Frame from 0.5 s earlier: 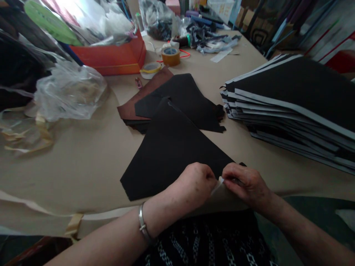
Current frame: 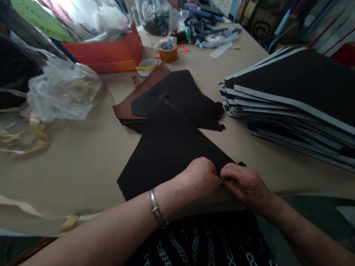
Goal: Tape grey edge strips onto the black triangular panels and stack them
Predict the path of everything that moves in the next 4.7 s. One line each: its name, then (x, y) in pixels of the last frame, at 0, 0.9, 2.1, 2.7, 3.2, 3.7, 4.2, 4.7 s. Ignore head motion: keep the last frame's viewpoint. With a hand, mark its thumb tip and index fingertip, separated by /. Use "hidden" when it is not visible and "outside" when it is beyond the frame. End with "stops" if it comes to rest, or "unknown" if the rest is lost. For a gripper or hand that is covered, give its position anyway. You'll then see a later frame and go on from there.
grey tape strip with tan backing: (220, 179) (218, 180) (214, 179) (181, 189) (167, 191) (167, 195) (149, 206) (147, 207)
yellow-handled knife: hidden hidden hidden hidden (248, 169) (244, 166) (161, 188) (159, 195)
left hand: (215, 182)/(217, 187) (206, 179)/(208, 184) (200, 178)/(202, 183) (141, 194)/(140, 201) (109, 200)/(118, 190) (111, 194)/(127, 200) (142, 215)/(131, 225) (139, 217)/(128, 231)
right hand: (226, 181)/(224, 185) (226, 179)/(226, 185) (225, 179)/(226, 185) (225, 177)/(218, 166) (229, 177)/(224, 168) (225, 174)/(222, 169) (162, 193)/(159, 193) (164, 195)/(166, 198)

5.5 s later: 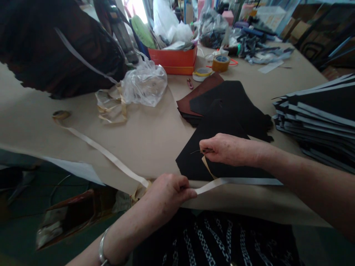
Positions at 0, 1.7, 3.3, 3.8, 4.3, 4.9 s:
grey tape strip with tan backing: (214, 183) (225, 176) (206, 177) (204, 178) (191, 178) (169, 176)
yellow-handled knife: (204, 151) (285, 136) hidden hidden hidden (197, 165)
left hand: (194, 192)/(185, 200) (203, 184)/(209, 189) (154, 171)/(144, 180) (149, 172)/(139, 181) stops
right hand: (208, 155)/(210, 157) (261, 149)/(254, 150) unknown

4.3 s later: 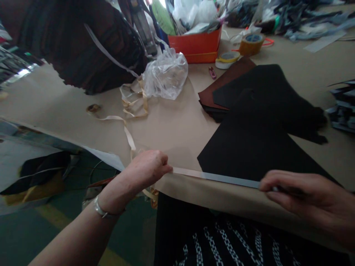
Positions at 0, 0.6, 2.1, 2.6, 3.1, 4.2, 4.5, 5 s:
black triangular panel: (258, 151) (258, 151) (258, 151) (258, 151) (258, 151) (271, 186) (273, 193) (273, 193)
grey tape strip with tan backing: (214, 177) (192, 173) (188, 173) (188, 188) (173, 181) (239, 176) (245, 179) (251, 181)
yellow-handled knife: hidden (225, 165) (216, 190) (215, 193) (268, 168) (312, 185) (330, 192) (305, 182)
left hand: (170, 168)/(162, 174) (170, 168)/(162, 173) (169, 168)/(162, 172) (174, 187)/(165, 198) (168, 178)/(158, 191) (218, 174)/(205, 186) (221, 176)/(207, 189) (236, 188)/(225, 187)

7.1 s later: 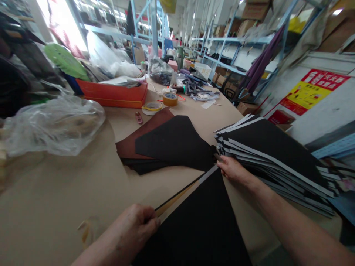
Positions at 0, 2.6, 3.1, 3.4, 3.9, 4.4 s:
grey tape strip with tan backing: (187, 192) outside outside outside (121, 248) (123, 245)
yellow-handled knife: (219, 159) (162, 220) (141, 216) (140, 213) (146, 250) (143, 262)
right hand: (217, 163)/(218, 166) (153, 227)/(156, 234) (140, 229)/(144, 230) (138, 221)/(138, 215) (131, 249)/(134, 252) (134, 255)/(127, 236)

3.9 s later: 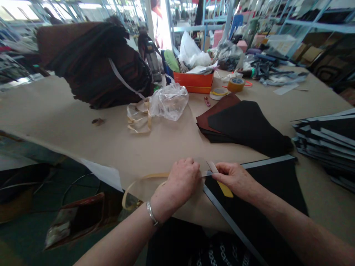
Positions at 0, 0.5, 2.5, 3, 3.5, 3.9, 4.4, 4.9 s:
black triangular panel: (263, 203) (263, 203) outside outside stops
black triangular panel: (247, 126) (247, 126) (247, 126) (246, 119) (248, 158) (249, 161) stops
grey tape strip with tan backing: (204, 174) (203, 175) hidden (195, 157) (205, 172) (243, 198) (251, 196) (254, 200)
yellow-handled knife: (221, 181) (216, 189) outside (242, 142) (265, 199) (275, 198) (269, 192) (272, 194)
right hand: (212, 176)/(212, 180) (210, 182)/(204, 171) outside (247, 141)/(245, 137) (269, 188)/(257, 185) (261, 198)/(251, 193) (255, 198)/(255, 198) (266, 204)/(272, 208)

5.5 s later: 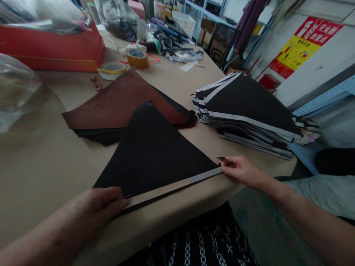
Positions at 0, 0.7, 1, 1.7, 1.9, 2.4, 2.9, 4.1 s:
grey tape strip with tan backing: (176, 185) (177, 186) (170, 190) (139, 207) (127, 212) (83, 233) (79, 236) (68, 234)
yellow-handled knife: (226, 161) (222, 164) (213, 165) (204, 173) (204, 173) (156, 192) (156, 200) (150, 205)
left hand: (130, 204)/(111, 217) (132, 202)/(116, 220) (133, 202)/(118, 220) (25, 257)/outside outside outside outside unknown
right hand: (222, 170)/(224, 172) (223, 168)/(228, 172) (208, 174)/(209, 178) (200, 180)/(202, 184) (200, 181)/(203, 184) (152, 199)/(151, 206) (155, 202)/(151, 210) (161, 200)/(142, 210)

